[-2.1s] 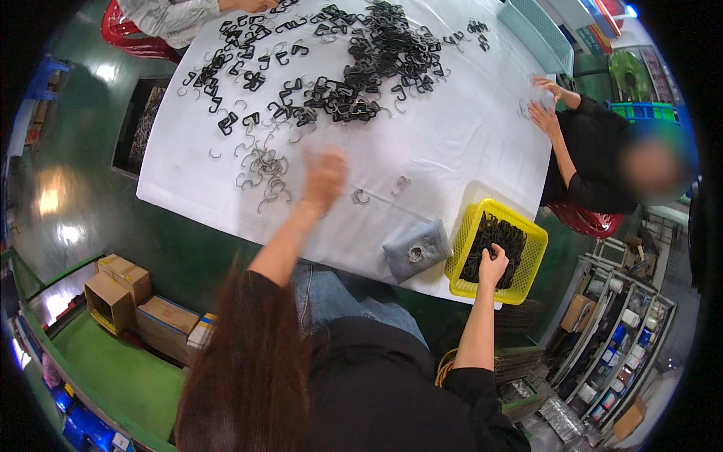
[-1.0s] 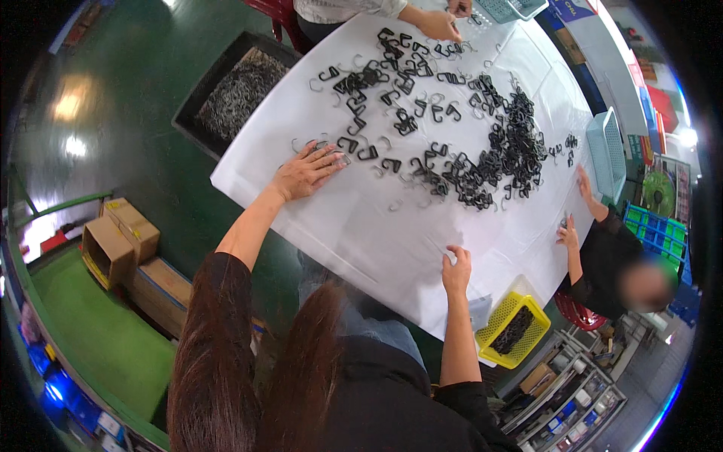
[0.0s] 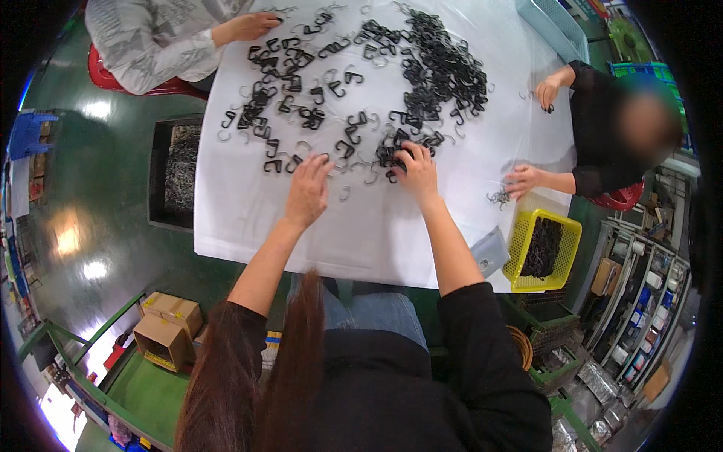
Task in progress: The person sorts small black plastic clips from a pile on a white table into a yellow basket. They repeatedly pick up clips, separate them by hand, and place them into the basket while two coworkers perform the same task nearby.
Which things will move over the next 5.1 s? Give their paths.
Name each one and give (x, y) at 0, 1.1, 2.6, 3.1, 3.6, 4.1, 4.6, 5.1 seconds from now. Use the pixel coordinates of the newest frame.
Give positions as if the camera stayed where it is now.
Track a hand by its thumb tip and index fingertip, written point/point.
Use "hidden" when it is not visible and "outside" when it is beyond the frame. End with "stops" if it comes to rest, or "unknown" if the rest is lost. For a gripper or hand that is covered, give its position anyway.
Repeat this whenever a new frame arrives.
handful of black plastic clips: hidden (401, 166) (364, 177) (377, 183) (379, 201) (405, 205) (390, 225) (470, 220)
handful of black plastic clips: (399, 156) (461, 211) (449, 171) (429, 181) (393, 169) (478, 203) (438, 197) (522, 235)
left hand: (322, 181)/(332, 162) (410, 165)/(409, 160) (368, 162)/(368, 160) (388, 188)/(379, 184) (395, 202)/(386, 198) (414, 211)/(406, 203) (398, 211)/(398, 217) (476, 217)/(474, 221)
right hand: (395, 174)/(398, 155) (463, 203)/(463, 194) (453, 176)/(456, 177) (433, 179)/(426, 172) (389, 177)/(401, 162) (469, 198)/(464, 190) (436, 200)/(438, 189) (524, 225)/(520, 224)

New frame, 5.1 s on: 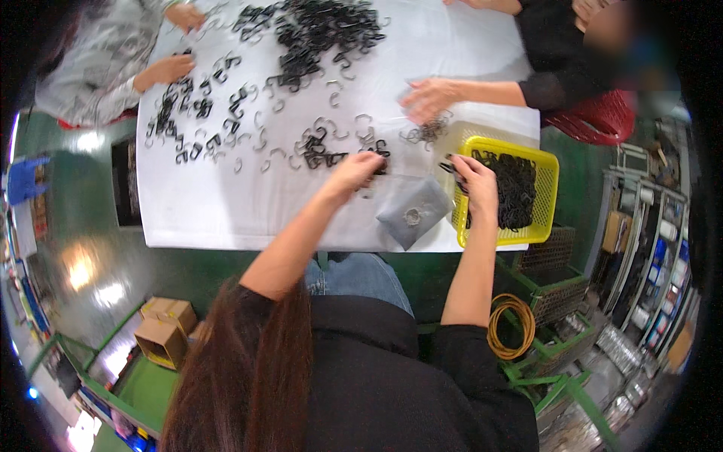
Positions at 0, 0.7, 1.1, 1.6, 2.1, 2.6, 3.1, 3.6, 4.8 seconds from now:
handful of black plastic clips: hidden (378, 151) (293, 132) (297, 128) (310, 128) (283, 149) (270, 153) (292, 149) (318, 169)
handful of black plastic clips: hidden hidden (365, 155) (366, 159) (359, 140) (343, 140) (317, 145) (357, 138) (336, 130)
left hand: (382, 160)/(386, 166) (384, 165)/(391, 155) (293, 131)/(298, 131) (302, 130)/(285, 120) (314, 129)/(304, 118) (280, 144)/(282, 138) (269, 144)/(274, 144) (301, 148)/(292, 149) (326, 174)/(313, 168)
right hand: (453, 158)/(451, 159) (416, 159)/(416, 147) (362, 146)/(371, 132) (365, 166)/(370, 150) (342, 146)/(353, 144) (347, 136)/(353, 135) (319, 153)/(321, 138) (360, 137)/(364, 136) (340, 133)/(346, 128)

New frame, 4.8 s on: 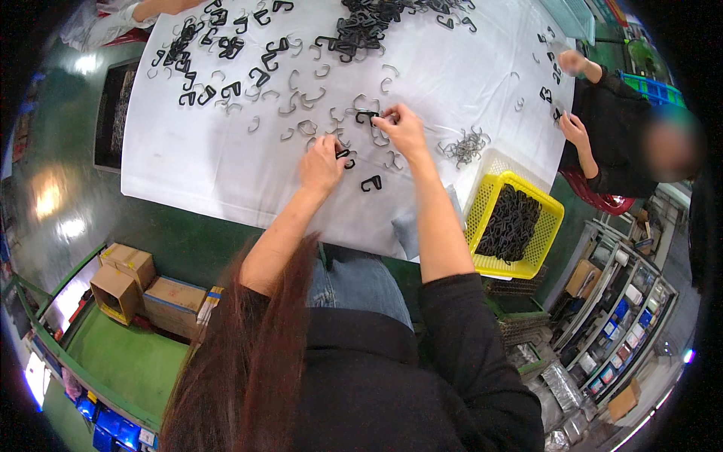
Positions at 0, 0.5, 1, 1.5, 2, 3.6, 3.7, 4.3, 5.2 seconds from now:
bunch of silver metal hooks: (465, 146) (465, 146) (465, 146) (467, 133) (321, 123) (186, 128) (186, 128) (189, 129) (175, 130)
black plastic clip: (371, 183) (371, 183) (371, 183) (371, 184) (369, 202) hidden hidden hidden hidden
handful of black plastic clips: (341, 153) (323, 142) hidden hidden hidden hidden hidden hidden hidden
handful of black plastic clips: (373, 116) (407, 138) (541, 234) hidden hidden hidden hidden hidden hidden
left hand: (348, 160)/(335, 150) (329, 130)/(330, 135) (479, 185)/(477, 165) (372, 191)/(378, 173) (354, 190)/(360, 177) (309, 152)/(314, 129) (324, 161)/(334, 139) (209, 147)/(208, 123) (185, 137)/(192, 114)
right hand: (377, 122)/(384, 118) (412, 142)/(415, 144) (545, 221)/(554, 225) (456, 122)/(474, 120) (367, 94)/(367, 78) (495, 169)/(508, 156) (452, 138)/(461, 120) (165, 115)/(151, 109) (220, 92)/(199, 84)

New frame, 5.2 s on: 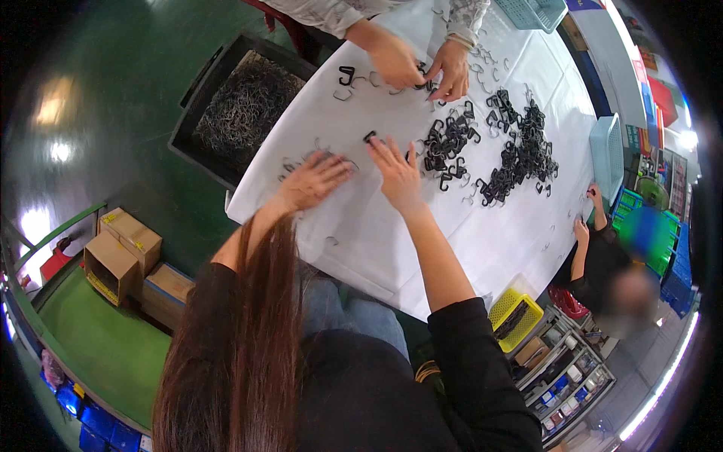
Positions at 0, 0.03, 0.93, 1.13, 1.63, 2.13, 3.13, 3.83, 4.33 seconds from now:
handful of black plastic clips: hidden hidden hidden hidden hidden (455, 210) (430, 222) (455, 235) (513, 314)
handful of black plastic clips: hidden hidden hidden hidden (505, 157) (501, 243) (496, 287) (465, 260) (507, 325)
left hand: (329, 187)/(350, 172) (322, 179)/(342, 164) (340, 225)/(357, 208) (283, 164)/(288, 137) (367, 181)/(386, 174) (449, 230)/(464, 223) (439, 218)/(435, 217) (465, 234)/(460, 230) (513, 318)/(514, 312)
right hand: (391, 171)/(374, 149) (396, 170)/(382, 148) (408, 216)/(409, 206) (447, 242)/(447, 234) (491, 166)/(504, 152) (500, 240)/(501, 234) (503, 282)/(499, 280) (462, 263)/(469, 261) (506, 322)/(508, 318)

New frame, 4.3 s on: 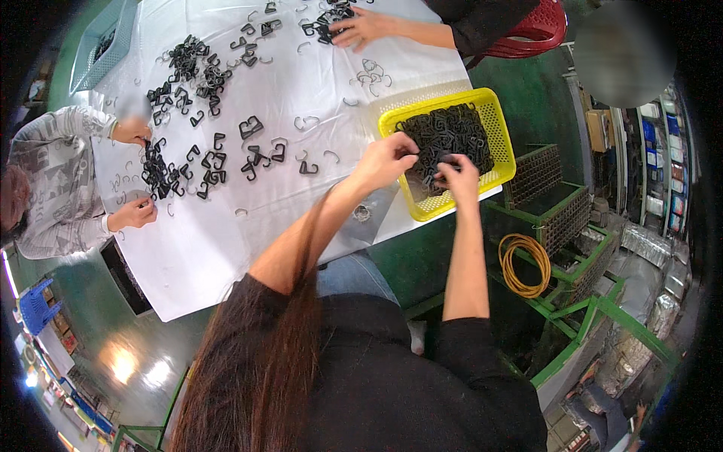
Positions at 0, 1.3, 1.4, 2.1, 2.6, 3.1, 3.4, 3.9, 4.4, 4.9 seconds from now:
handful of black plastic clips: hidden hidden (235, 162) (226, 137) (230, 171) (258, 177) (252, 185) (262, 166) (393, 132) hidden
handful of black plastic clips: (250, 127) (254, 127) (253, 130) (247, 130) (261, 149) (302, 148) (305, 165) (339, 176) (450, 131) hidden
left hand: (410, 160)/(408, 150) (256, 172)/(249, 160) (247, 166)/(241, 156) (234, 136)/(220, 135) (241, 163)/(235, 162) (252, 171)/(253, 168) (247, 168)/(251, 166) (266, 165)/(258, 165) (391, 142)/(383, 127) (216, 191)/(204, 187)
right hand: (436, 165)/(440, 157) (266, 124)/(282, 112) (264, 129)/(279, 120) (252, 132)/(260, 122) (268, 151)/(275, 141) (308, 144)/(311, 144) (312, 174)/(318, 157) (341, 175)/(350, 171) (442, 132)/(457, 117) (232, 159)/(237, 145)

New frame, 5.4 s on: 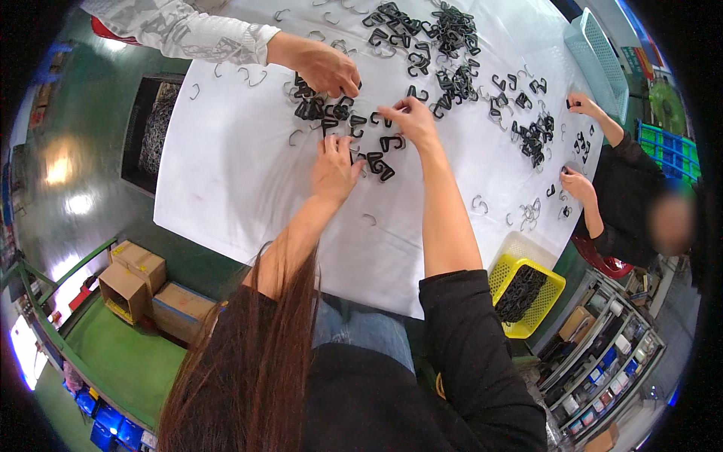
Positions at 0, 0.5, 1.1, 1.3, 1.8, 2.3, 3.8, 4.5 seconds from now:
handful of black plastic clips: (348, 153) (351, 162) (345, 156) (366, 155) (345, 167) (340, 181) hidden hidden
handful of black plastic clips: (384, 118) (383, 134) (397, 154) (412, 164) (384, 161) (375, 155) hidden hidden
left hand: (358, 159)/(352, 140) (359, 170)/(349, 153) (363, 161)/(358, 154) (377, 162)/(364, 151) (351, 162)/(349, 160) (341, 167)/(341, 162) (439, 188)/(455, 169) (349, 159)/(355, 130)
right hand: (386, 112)/(395, 111) (382, 138)/(394, 131) (398, 163)/(402, 144) (405, 172)/(411, 159) (379, 175)/(394, 165) (377, 165)/(385, 147) (494, 192)/(502, 180) (466, 164)/(465, 154)

